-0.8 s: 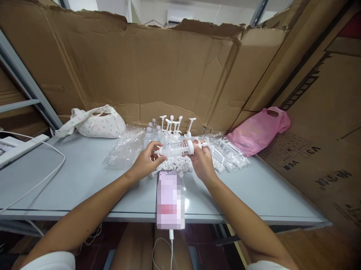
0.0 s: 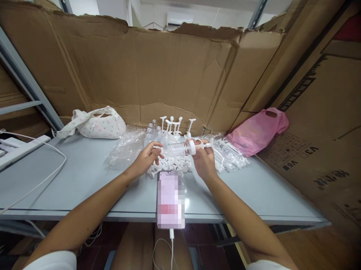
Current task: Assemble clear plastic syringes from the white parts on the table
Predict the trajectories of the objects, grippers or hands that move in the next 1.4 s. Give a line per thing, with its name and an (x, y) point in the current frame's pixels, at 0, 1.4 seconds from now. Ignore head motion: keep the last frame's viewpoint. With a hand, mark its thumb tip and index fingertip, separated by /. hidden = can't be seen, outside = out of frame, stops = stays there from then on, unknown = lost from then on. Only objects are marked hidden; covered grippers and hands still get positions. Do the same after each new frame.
clear plastic syringe with white plunger: (182, 149) (172, 157)
left hand: (162, 149)/(163, 149) (170, 168)/(171, 150)
right hand: (194, 147)/(198, 146) (183, 151)/(180, 152)

